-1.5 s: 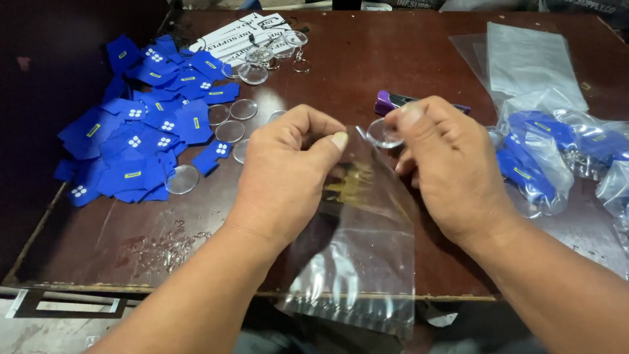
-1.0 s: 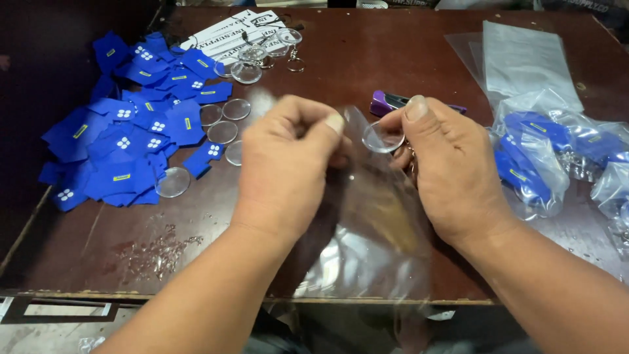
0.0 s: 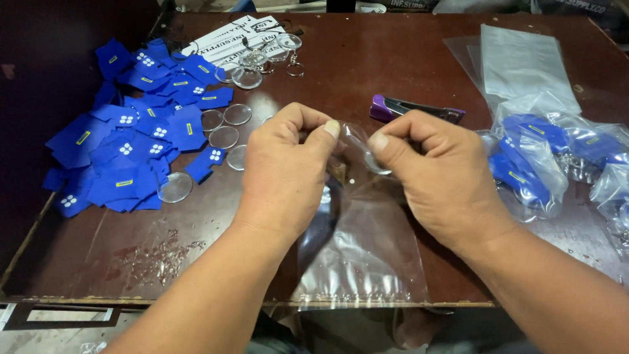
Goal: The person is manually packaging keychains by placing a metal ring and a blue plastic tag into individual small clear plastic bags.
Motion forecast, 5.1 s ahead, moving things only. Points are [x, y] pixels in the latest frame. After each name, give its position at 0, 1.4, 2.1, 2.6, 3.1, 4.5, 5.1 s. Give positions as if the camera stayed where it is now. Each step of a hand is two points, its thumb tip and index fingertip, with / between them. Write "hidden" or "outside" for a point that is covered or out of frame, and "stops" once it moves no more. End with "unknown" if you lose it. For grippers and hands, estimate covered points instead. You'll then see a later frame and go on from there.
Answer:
clear plastic bag: [360, 216] [381, 213] [379, 211] [376, 205] [369, 209] [367, 218] [367, 221]
clear round keychain with metal ring: [377, 159] [429, 95] [394, 137] [427, 111] [436, 96] [389, 115] [400, 114]
left hand: [333, 126]/[336, 140] [334, 138]/[336, 141] [332, 132]/[338, 136] [335, 137]/[345, 137] [335, 137]/[338, 147] [342, 139]/[342, 154] [345, 140]/[344, 157]
right hand: [373, 139]/[372, 152] [423, 115]/[431, 103] [400, 130]/[388, 138] [434, 107]/[427, 109] [445, 94]/[434, 90] [398, 108]/[396, 112] [406, 104]/[412, 102]

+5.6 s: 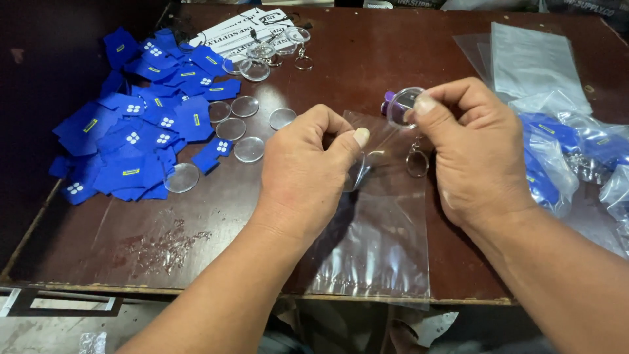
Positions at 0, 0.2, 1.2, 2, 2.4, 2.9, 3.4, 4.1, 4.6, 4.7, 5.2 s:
clear plastic bag: [377, 210] [377, 212] [374, 212] [375, 213] [374, 214] [375, 220] stops
clear round keychain with metal ring: [406, 110] [415, 107] [431, 105] [411, 107] [393, 123] [399, 121] [410, 114] [416, 110] [388, 132] [400, 122] [395, 123]
right hand: [416, 100]/[420, 105] [427, 93]/[430, 100] [447, 91]/[446, 99] [419, 102]/[431, 94] [402, 116]/[405, 107] [412, 109]/[420, 106] [424, 104]/[430, 98] [428, 99]/[430, 92] [403, 118]/[393, 113] [413, 107]/[409, 101] [406, 113]/[399, 104]

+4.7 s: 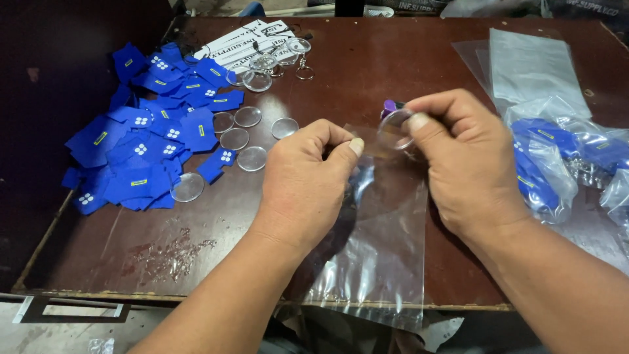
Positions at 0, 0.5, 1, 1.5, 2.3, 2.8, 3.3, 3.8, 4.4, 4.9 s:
clear round keychain with metal ring: [397, 131] [393, 132] [410, 120] [386, 139] [404, 126] [392, 135] [395, 133] [377, 150] [392, 137] [400, 131]
right hand: [409, 116]/[406, 111] [403, 122]/[395, 113] [420, 109]/[416, 104] [395, 126]/[385, 122] [415, 113]/[410, 106] [403, 123]/[396, 116] [406, 121]/[399, 113] [389, 138]/[375, 130] [403, 126]/[389, 115] [408, 117]/[402, 113]

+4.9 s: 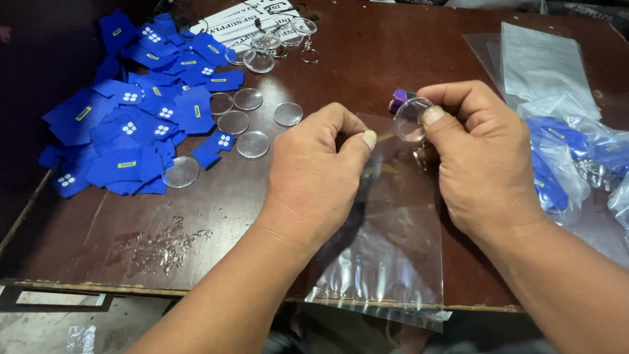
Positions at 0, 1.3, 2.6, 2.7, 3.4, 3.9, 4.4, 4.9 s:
clear plastic bag: [385, 220] [384, 219] [384, 216] [385, 216] [385, 217] [383, 220] [383, 209] [379, 207]
clear round keychain with metal ring: [414, 120] [411, 126] [408, 125] [413, 125] [421, 126] [420, 122] [435, 84] [412, 98]
left hand: [365, 137]/[363, 153] [364, 139]/[365, 153] [362, 137]/[364, 149] [362, 137]/[363, 150] [363, 136]/[363, 151] [363, 139]/[363, 151] [359, 131]/[358, 144] [362, 129]/[356, 139]
right hand: [424, 106]/[418, 101] [420, 117]/[412, 98] [421, 125]/[425, 117] [420, 121]/[435, 96] [425, 111]/[427, 102] [429, 104]/[425, 106] [435, 86]/[440, 70] [414, 96]/[414, 84]

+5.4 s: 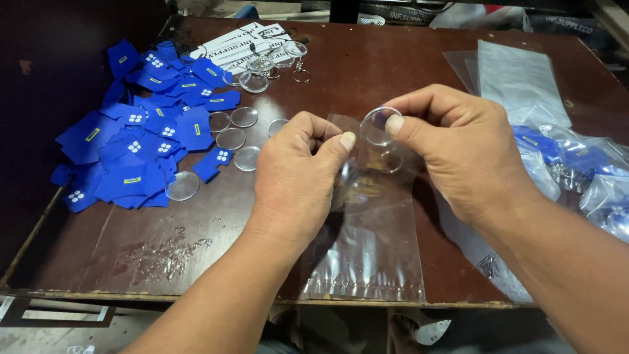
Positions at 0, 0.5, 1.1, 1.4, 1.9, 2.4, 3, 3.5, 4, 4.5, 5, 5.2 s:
clear round keychain with metal ring: [381, 128] [386, 115] [373, 145] [372, 157] [392, 129] [417, 123] [398, 103] [410, 111] [395, 101] [375, 132] [376, 114] [374, 132]
purple stapler: [395, 114] [395, 114] [395, 114] [395, 114] [395, 114] [395, 114] [377, 93] [385, 96] stops
left hand: [348, 137]/[342, 149] [345, 141]/[343, 149] [342, 138]/[344, 148] [337, 132]/[340, 143] [335, 134]/[342, 135] [336, 139]/[342, 145] [336, 138]/[345, 139] [338, 138]/[342, 147] [346, 142]/[343, 148] [347, 141]/[345, 147] [351, 146]/[349, 150] [350, 145]/[349, 148]
right hand: [384, 122]/[381, 115] [394, 106]/[388, 99] [379, 137]/[372, 134] [374, 150]/[363, 148] [394, 121]/[392, 125] [432, 114]/[425, 117] [408, 89]/[400, 92] [412, 101]/[412, 91] [398, 96]/[397, 86] [381, 127]/[371, 115] [379, 106]/[378, 99] [369, 127]/[369, 119]

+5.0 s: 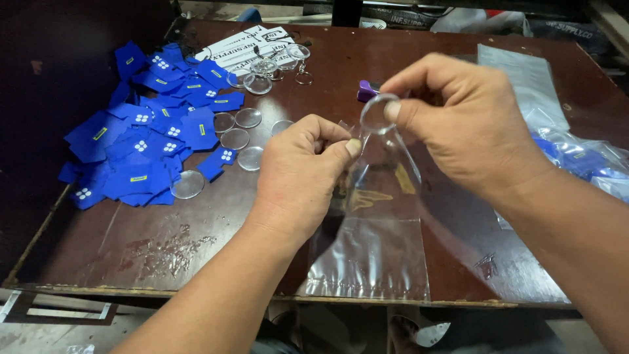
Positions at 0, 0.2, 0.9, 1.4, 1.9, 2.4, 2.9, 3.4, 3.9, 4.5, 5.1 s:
clear plastic bag: [371, 214] [371, 213] [378, 206] [380, 203] [377, 210] stops
clear round keychain with metal ring: [379, 115] [376, 133] [394, 97] [403, 89] [413, 103] [414, 85] [404, 89] [381, 124] [405, 90] [383, 133] [405, 94]
right hand: [382, 107]/[381, 101] [372, 128]/[371, 120] [399, 85]/[399, 86] [407, 68]/[401, 63] [402, 79]/[400, 91] [405, 73]/[401, 70] [402, 85]/[406, 81] [383, 119]/[373, 116] [404, 81]/[409, 75] [383, 123]/[374, 121] [408, 76]/[406, 72]

